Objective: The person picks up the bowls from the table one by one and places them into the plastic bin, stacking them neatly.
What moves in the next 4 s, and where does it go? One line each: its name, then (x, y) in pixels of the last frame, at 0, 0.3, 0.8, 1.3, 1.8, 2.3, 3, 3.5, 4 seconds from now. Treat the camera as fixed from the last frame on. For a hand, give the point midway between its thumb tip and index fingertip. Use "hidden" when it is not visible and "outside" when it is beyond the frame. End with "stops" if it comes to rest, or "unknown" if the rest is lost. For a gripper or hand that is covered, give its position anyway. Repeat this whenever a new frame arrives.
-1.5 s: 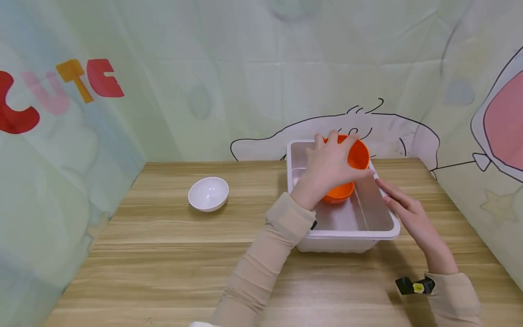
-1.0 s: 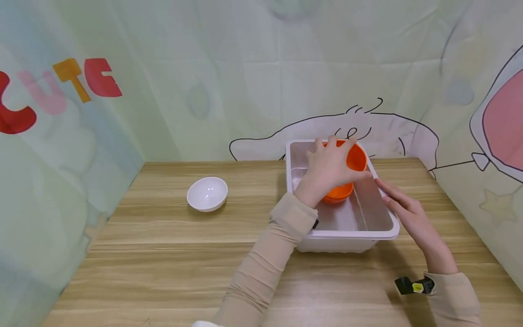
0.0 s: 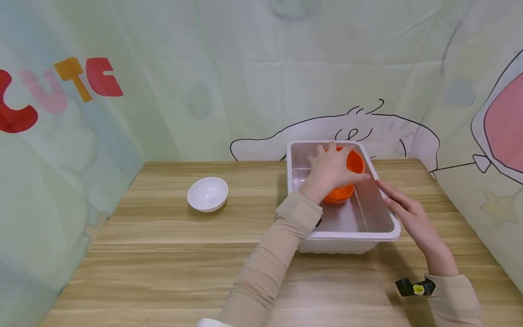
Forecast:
orange bowl: (342, 167) (345, 167) (344, 170) (340, 174) (339, 176) (340, 177) (339, 180) stops
left hand: (350, 161) (353, 161) (350, 162) (345, 167) (345, 171) (347, 173) (347, 176) (345, 177) (344, 180)

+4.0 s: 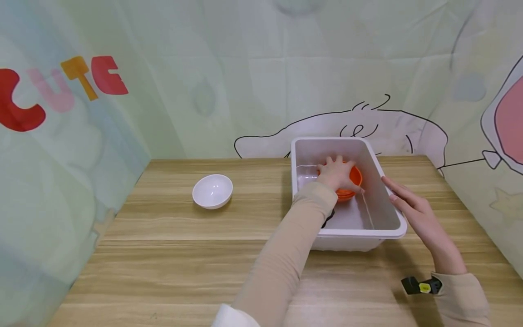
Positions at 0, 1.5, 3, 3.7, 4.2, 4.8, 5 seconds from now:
left hand: (348, 177) (351, 163) (368, 150) (365, 151) (346, 154) (318, 161) (305, 163)

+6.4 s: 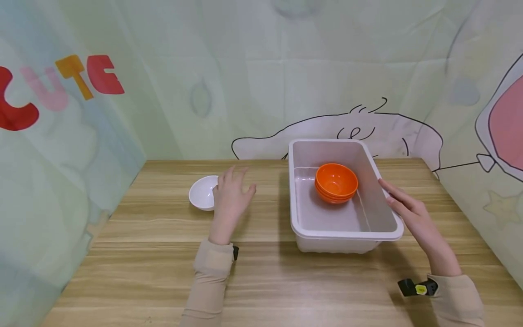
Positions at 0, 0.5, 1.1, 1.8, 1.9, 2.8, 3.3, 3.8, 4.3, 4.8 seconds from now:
white bowl: (209, 193) (209, 193) (209, 193) (209, 193) (210, 192) (211, 192) (212, 193) (218, 193) (225, 189) (229, 183)
left hand: (242, 176) (229, 177) (220, 180) (217, 184) (217, 184) (216, 182) (216, 183) (223, 184) (230, 181) (234, 175)

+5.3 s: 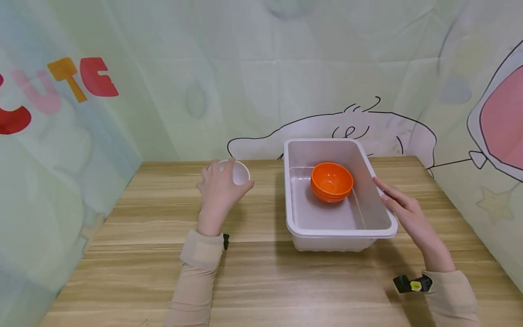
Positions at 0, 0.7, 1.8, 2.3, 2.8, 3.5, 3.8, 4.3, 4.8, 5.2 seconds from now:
white bowl: (228, 177) (238, 167) (257, 154) (270, 152) (284, 151) (304, 150) (312, 151) (322, 153) (329, 155) (332, 158)
left hand: (234, 170) (245, 160) (266, 149) (279, 147) (294, 147) (313, 146) (321, 147) (330, 148) (336, 150) (338, 152)

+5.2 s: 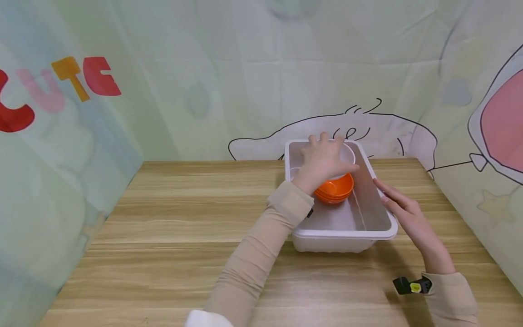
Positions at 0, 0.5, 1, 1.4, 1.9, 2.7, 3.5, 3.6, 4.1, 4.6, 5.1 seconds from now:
white bowl: (333, 159) (338, 161) (340, 164) (338, 168) (335, 170) (336, 175) stops
left hand: (339, 153) (343, 159) (345, 158) (343, 160) (340, 164) (341, 169) (341, 173) (341, 173) (343, 173) (341, 168) (340, 164)

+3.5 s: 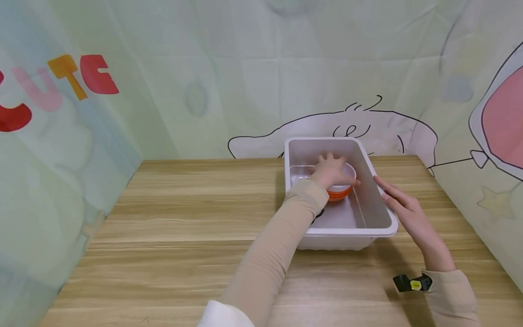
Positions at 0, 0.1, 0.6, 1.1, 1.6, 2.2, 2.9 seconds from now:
left hand: (342, 171) (341, 171) (343, 171) (341, 166) (340, 162) (351, 154) unknown

